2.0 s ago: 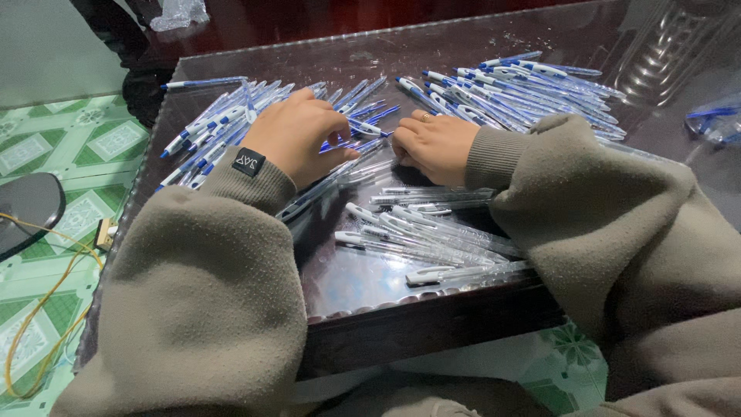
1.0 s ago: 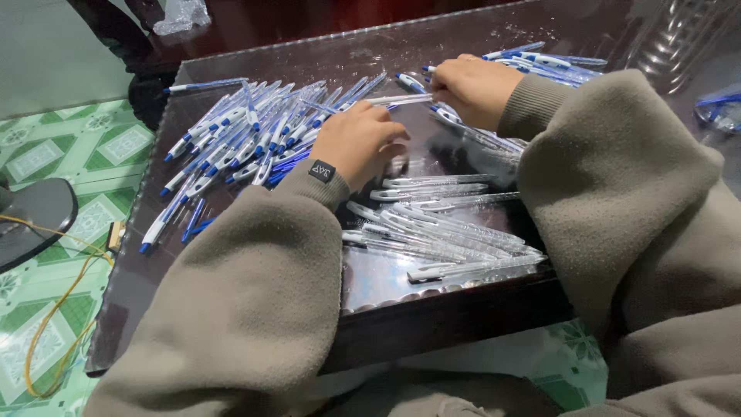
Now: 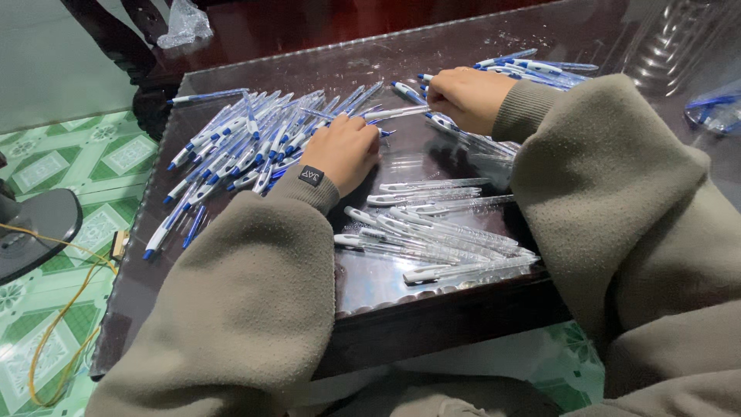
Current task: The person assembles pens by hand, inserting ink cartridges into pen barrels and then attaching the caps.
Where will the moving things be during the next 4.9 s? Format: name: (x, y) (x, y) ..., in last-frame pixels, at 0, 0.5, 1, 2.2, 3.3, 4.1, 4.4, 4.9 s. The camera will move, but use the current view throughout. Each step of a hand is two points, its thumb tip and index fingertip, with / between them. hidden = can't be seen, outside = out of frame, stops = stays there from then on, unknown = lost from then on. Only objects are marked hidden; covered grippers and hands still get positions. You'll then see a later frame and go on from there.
blue ink cartridge: hidden hidden hidden hidden (341, 119) (336, 113) (336, 107) (328, 100)
left hand: (378, 155)/(370, 153) (347, 125)/(338, 123) (361, 124)/(355, 127) (351, 156)/(334, 152) (309, 128)/(302, 124) (310, 113)/(307, 116) (310, 108)/(306, 107) (303, 99)/(300, 100)
right hand: (437, 104)/(443, 111) (442, 106)/(441, 110) (435, 108)/(434, 110) (431, 116)/(427, 108) (440, 113)/(442, 107) (431, 105)/(429, 103) (430, 104)/(426, 105) (428, 97)/(426, 96)

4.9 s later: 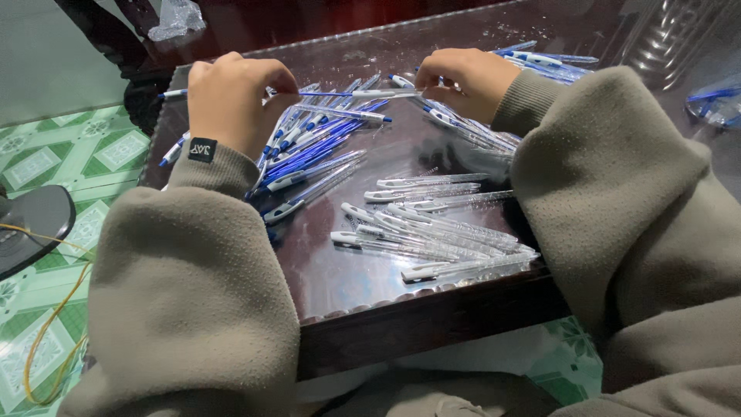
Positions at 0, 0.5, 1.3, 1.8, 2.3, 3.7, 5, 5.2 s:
clear pen barrel with white grip: (388, 94) (395, 134) (393, 132) (390, 133) (391, 137) hidden (389, 123) (389, 128)
small blue pen cap: hidden hidden hidden hidden hidden (327, 155) (369, 126) (370, 130)
left hand: (298, 93)/(294, 94) (372, 133)/(352, 117) (227, 198)/(218, 189) (217, 221)/(213, 213) (313, 163)/(313, 153) (327, 163)/(329, 153) (365, 131)/(353, 134) (363, 135)/(352, 137)
right hand: (426, 91)/(423, 90) (381, 145)/(359, 128) (385, 132)/(371, 131) (385, 134)/(370, 133) (380, 136)/(361, 141) (384, 132)/(368, 136) (387, 128)/(370, 114) (382, 129)/(372, 121)

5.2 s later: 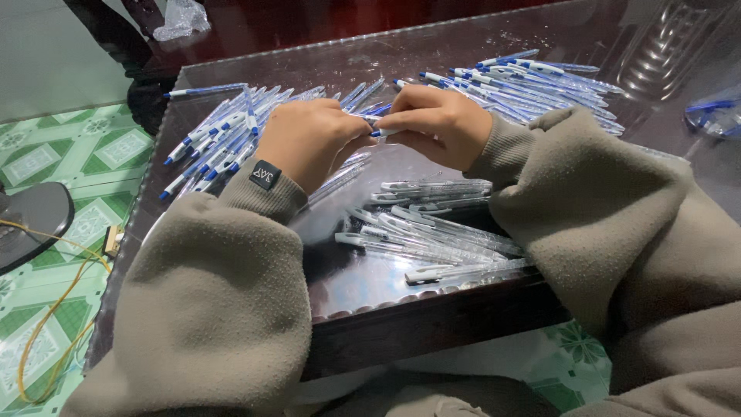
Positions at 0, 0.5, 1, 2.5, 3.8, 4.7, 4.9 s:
clear pen barrel with white grip: hidden hidden hidden (487, 100) (430, 80) (405, 68) (393, 77)
left hand: (369, 138)/(357, 140) (373, 123)/(362, 133) (351, 137)/(326, 137) (369, 146)/(371, 160) (374, 128)/(387, 123) (363, 90)/(361, 77) (347, 71)/(343, 64)
right hand: (388, 132)/(378, 124) (387, 131)/(376, 123) (436, 106)/(436, 100) (479, 55)/(484, 50) (466, 34)/(463, 28) (449, 39)/(449, 40) (435, 84)/(425, 74)

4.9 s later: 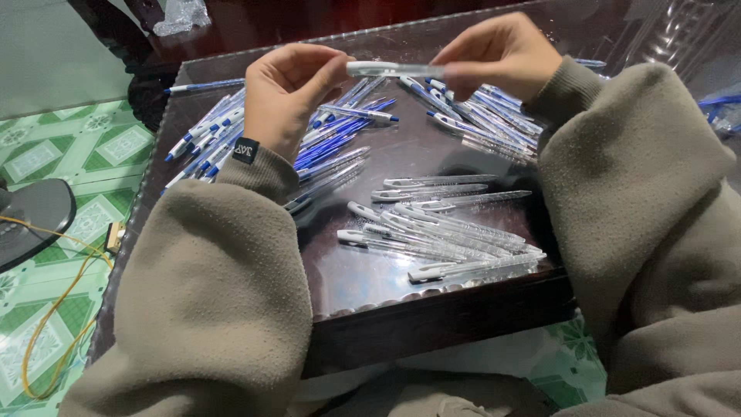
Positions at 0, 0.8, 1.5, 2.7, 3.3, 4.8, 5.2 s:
clear pen barrel with white grip: (396, 71) (388, 85) (392, 78) (408, 99) (402, 128) (394, 133) (393, 129)
blue ink cartridge: hidden hidden hidden (344, 108) (373, 125) hidden hidden
small blue pen cap: hidden hidden hidden hidden hidden (322, 156) (343, 144)
left hand: (349, 64)/(345, 57) (349, 54)/(358, 52) (340, 142)/(320, 140) (324, 116)/(311, 117) (382, 134)/(362, 124) (318, 171)/(320, 163) (335, 158)/(340, 140)
right hand: (439, 77)/(429, 67) (419, 122)/(412, 109) (424, 90)/(428, 98) (440, 79)/(445, 103) (389, 140)/(363, 114) (392, 134)/(363, 127) (390, 134)/(358, 133)

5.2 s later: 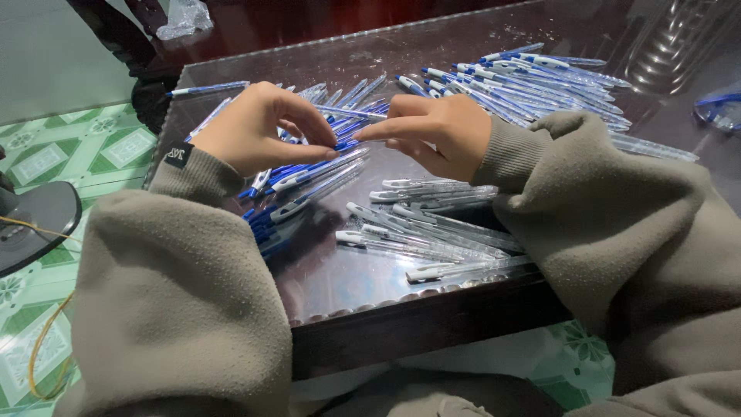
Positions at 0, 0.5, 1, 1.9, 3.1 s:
clear pen barrel with white grip: (393, 130) (391, 125) (390, 120) hidden (465, 160)
small blue pen cap: (343, 146) (360, 137) (370, 127) hidden (410, 144)
left hand: (335, 160)/(340, 142) (356, 148)/(359, 137) (369, 149)/(380, 126) (357, 132)/(331, 124) (353, 146)/(330, 144)
right hand: (390, 135)/(358, 135) (393, 132)/(362, 130) (396, 120)/(388, 112) (446, 99)/(454, 94) (591, 147)/(585, 125)

